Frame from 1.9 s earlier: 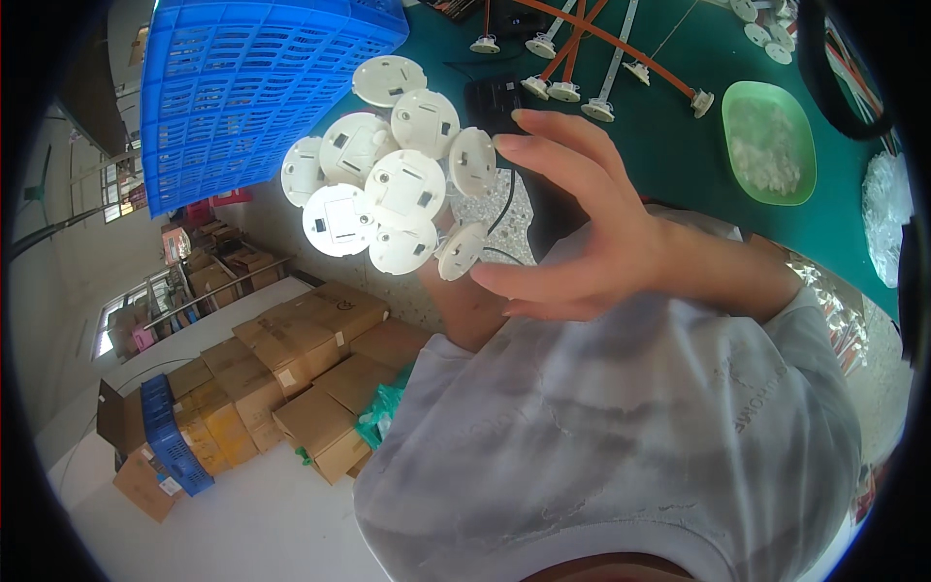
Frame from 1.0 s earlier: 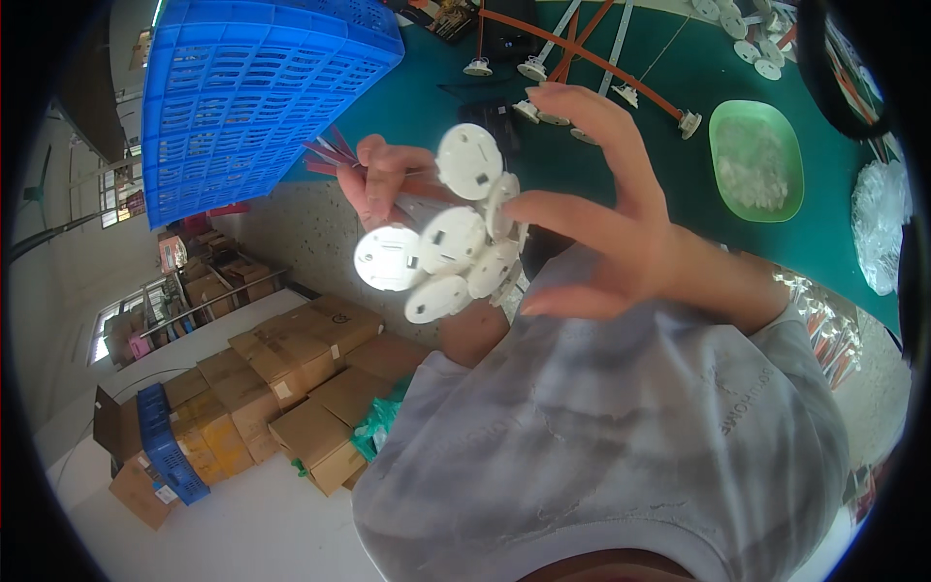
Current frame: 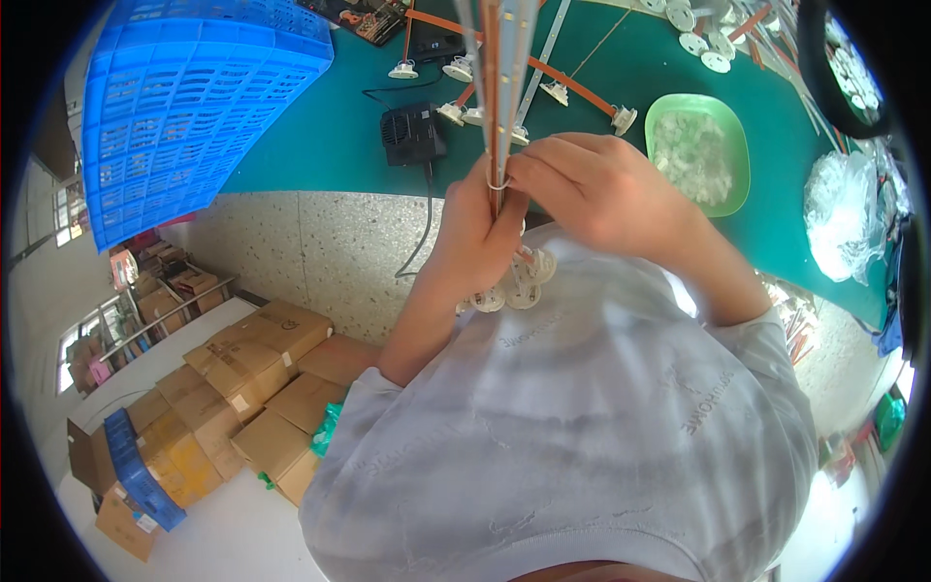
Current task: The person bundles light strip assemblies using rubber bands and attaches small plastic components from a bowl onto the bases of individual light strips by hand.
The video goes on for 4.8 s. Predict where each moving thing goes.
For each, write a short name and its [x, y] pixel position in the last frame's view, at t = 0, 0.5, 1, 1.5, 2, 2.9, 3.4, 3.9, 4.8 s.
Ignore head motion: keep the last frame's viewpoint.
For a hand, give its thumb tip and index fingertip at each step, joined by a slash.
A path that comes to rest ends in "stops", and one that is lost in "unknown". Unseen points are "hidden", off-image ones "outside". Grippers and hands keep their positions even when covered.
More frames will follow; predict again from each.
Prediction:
rubber-banded bundle of light strips: [499, 160] [534, 185] [566, 266] [507, 207] [512, 212] [478, 202] [466, 231] [734, 110] hidden
left hand: [518, 187]/[523, 174] [551, 204]/[540, 182] [555, 247]/[549, 223] [526, 211]/[518, 185] [524, 216]/[515, 192] [520, 203]/[512, 182] [532, 257]/[525, 238] [365, 52]/[441, 68] [517, 125]/[511, 124]
right hand: [537, 199]/[529, 173] [570, 197]/[564, 188] [621, 233]/[582, 258] [561, 195]/[545, 188] [550, 214]/[536, 211] [523, 195]/[511, 183] [506, 215]/[509, 165] [580, 301]/[641, 132] unknown

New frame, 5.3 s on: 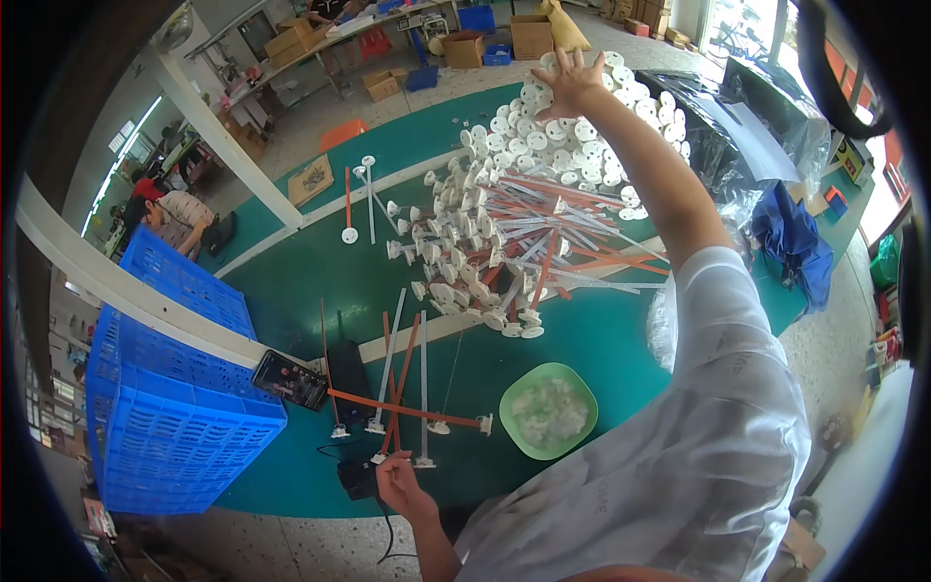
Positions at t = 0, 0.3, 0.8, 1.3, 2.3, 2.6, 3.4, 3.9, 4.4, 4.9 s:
rubber-banded bundle of light strips: [570, 90] [587, 104] hidden hidden hidden hidden hidden hidden hidden hidden
loose bunch of orange and white light strips: [402, 393] [402, 393] [402, 393] [422, 372] [450, 350] [451, 341] [428, 332] [448, 323] [437, 336] [406, 370]
orange light strip with white base: [327, 374] [327, 374] [327, 374] [327, 374] [340, 369] [337, 351] [400, 351] hidden hidden hidden
left hand: [398, 461]/[403, 459] [435, 422]/[447, 417] [473, 483]/[487, 477] [426, 469]/[426, 479] [351, 411]/[343, 408] [350, 421]/[332, 413] [380, 418]/[375, 417] [385, 422]/[382, 418] [419, 429]/[384, 410] [434, 433]/[384, 427]
right hand: [543, 120]/[535, 66] [470, 379]/[455, 364] [463, 540]/[466, 529] [402, 402]/[435, 378] [412, 366]/[419, 340] [414, 353]/[419, 331] [347, 382]/[350, 356] [381, 358]/[388, 354] [383, 297]/[392, 308] [368, 350]/[382, 310]

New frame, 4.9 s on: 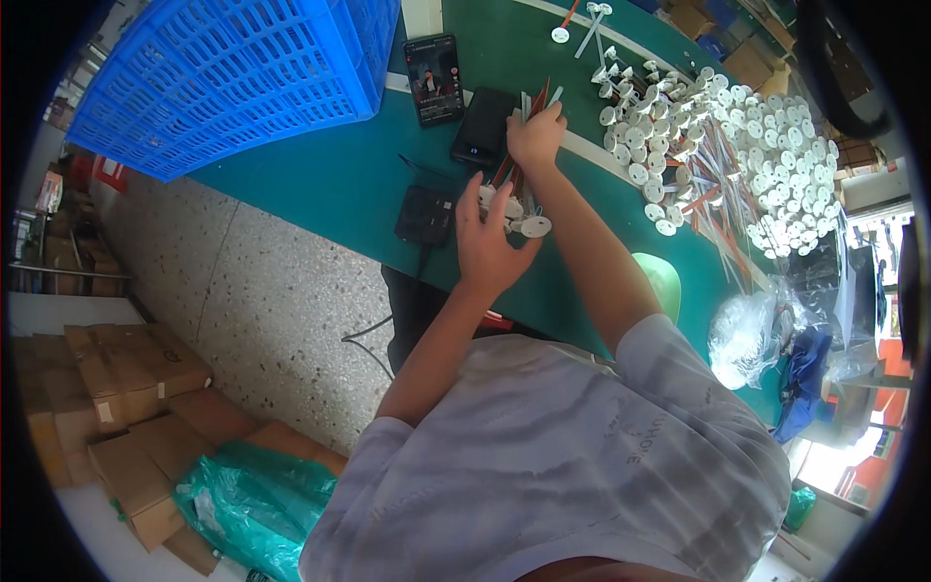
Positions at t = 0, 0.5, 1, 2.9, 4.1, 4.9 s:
green plastic bowl of small parts: [658, 287] [658, 287] [643, 295] [630, 297] [630, 297] [618, 294]
white LED strip with round base: hidden hidden hidden [702, 220] [712, 239] [453, 177]
left hand: [536, 228]/[510, 182] [551, 248]/[542, 207] [542, 235]/[538, 208] unknown
right hand: [513, 117]/[558, 100] [548, 126]/[561, 116] [665, 296]/[684, 287] [666, 223]/[673, 222] [696, 247]/[709, 243] [630, 268]/[644, 239]

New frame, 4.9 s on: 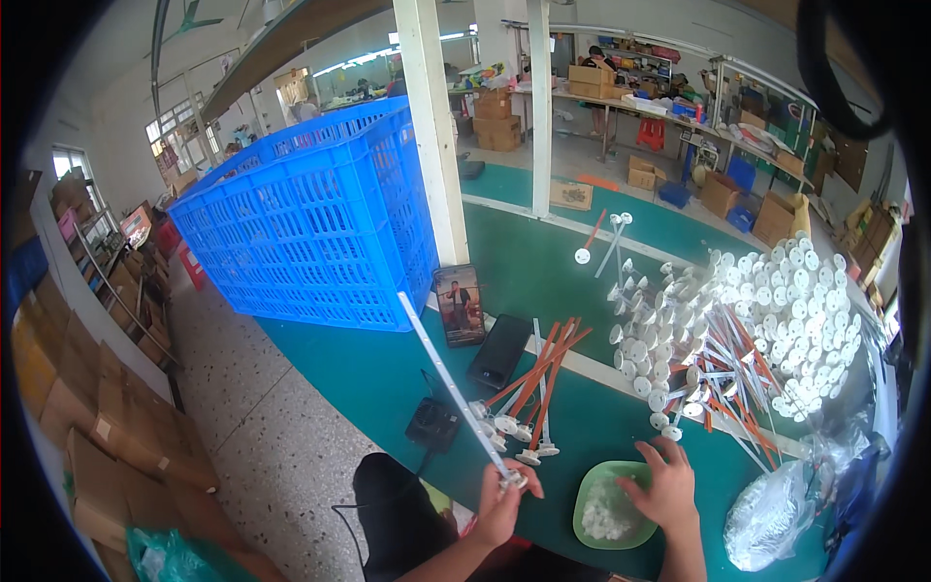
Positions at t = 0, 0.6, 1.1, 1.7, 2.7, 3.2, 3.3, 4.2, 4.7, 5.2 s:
green plastic bowl of small parts: [615, 505] [591, 466] [594, 468] [584, 485] stops
white LED strip with round base: [458, 396] [424, 438] [431, 430] [425, 447] [431, 463] [428, 456] [429, 459] [435, 448] [437, 448] [430, 465]
left hand: [514, 484]/[520, 466] [510, 477]/[504, 450] [522, 486]/[512, 448] [524, 493]/[518, 466] [529, 510]/[521, 476] [537, 512]/[530, 482] [539, 515]/[531, 485] [548, 513]/[541, 484] [546, 513]/[540, 487] [544, 513]/[542, 479]
right hand: [629, 479]/[643, 449] [583, 460]/[579, 437] [596, 478]/[589, 478] [586, 503]/[588, 490] outside/[539, 575] [520, 565]/[544, 528] [523, 562]/[546, 525] [549, 570]/[584, 542] [546, 581]/[569, 566] [584, 512]/[581, 499]

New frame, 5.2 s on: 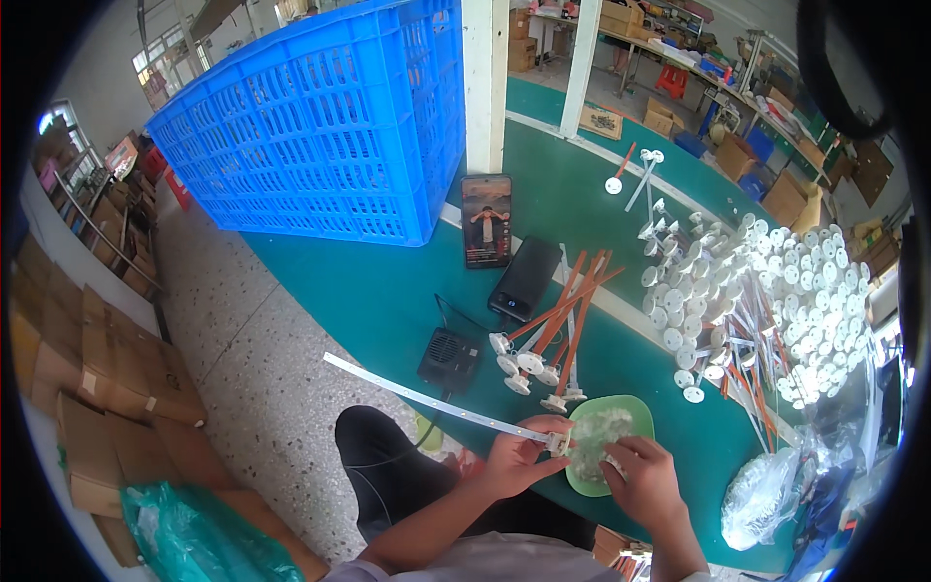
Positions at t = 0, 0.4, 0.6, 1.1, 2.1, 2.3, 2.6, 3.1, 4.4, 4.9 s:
white LED strip with round base: [444, 407] [438, 431] [441, 441] [460, 448] [440, 484] [442, 489] [440, 482] [462, 481] [443, 468] [587, 276]
small white plastic component: hidden hidden [606, 445] [584, 466] [551, 518] [550, 520] [552, 523] [555, 506] hidden hidden
left hand: [565, 468]/[569, 431] [565, 470]/[568, 432] [562, 462]/[566, 421] [558, 484]/[559, 437] [537, 544]/[545, 491] [540, 542]/[542, 491] [539, 545]/[547, 495] [536, 530]/[541, 474] [547, 564]/[570, 520] [558, 400]/[564, 368]
right hand: [607, 469]/[606, 455] [598, 460]/[596, 453] [614, 446]/[609, 440] [592, 460]/[596, 453] [551, 523]/[557, 518] [553, 518]/[558, 519] [556, 519]/[559, 521] [553, 505]/[567, 501] [559, 544]/[560, 544] [626, 460]/[635, 452]

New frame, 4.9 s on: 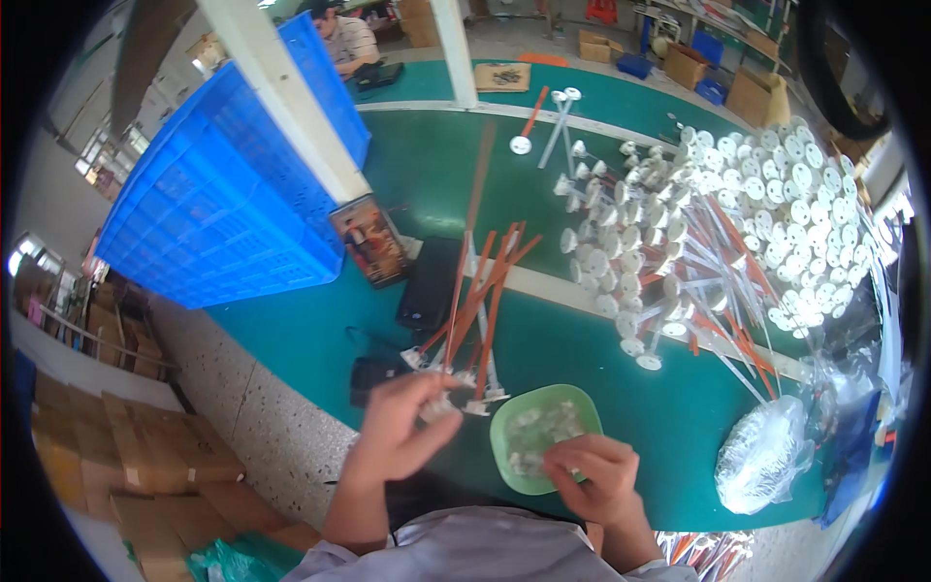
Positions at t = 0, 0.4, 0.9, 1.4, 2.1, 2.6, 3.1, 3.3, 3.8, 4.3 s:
white LED strip with round base: hidden hidden [713, 340] [593, 457] [381, 476] [401, 479] [404, 483] [413, 484] [429, 483] [430, 490]
small white plastic component: hidden hidden hidden hidden hidden [547, 452] [546, 443] [539, 460] [520, 475] [521, 485]
left hand: [453, 416]/[454, 382] [446, 357]/[427, 335] [486, 482]/[483, 474] [491, 524]/[544, 552] [495, 476]/[482, 436] [509, 486]/[500, 445] [515, 488]/[507, 446] [518, 493]/[511, 449] [505, 499]/[500, 448] [509, 505]/[502, 454]
right hand: [550, 462]/[554, 455] [652, 379]/[657, 378] [711, 348]/[714, 337] [571, 484]/[560, 488] [548, 466]/[537, 446] [554, 456]/[550, 452] [554, 447]/[549, 440] [546, 463]/[541, 456] [534, 479]/[522, 472] [532, 485]/[528, 483]

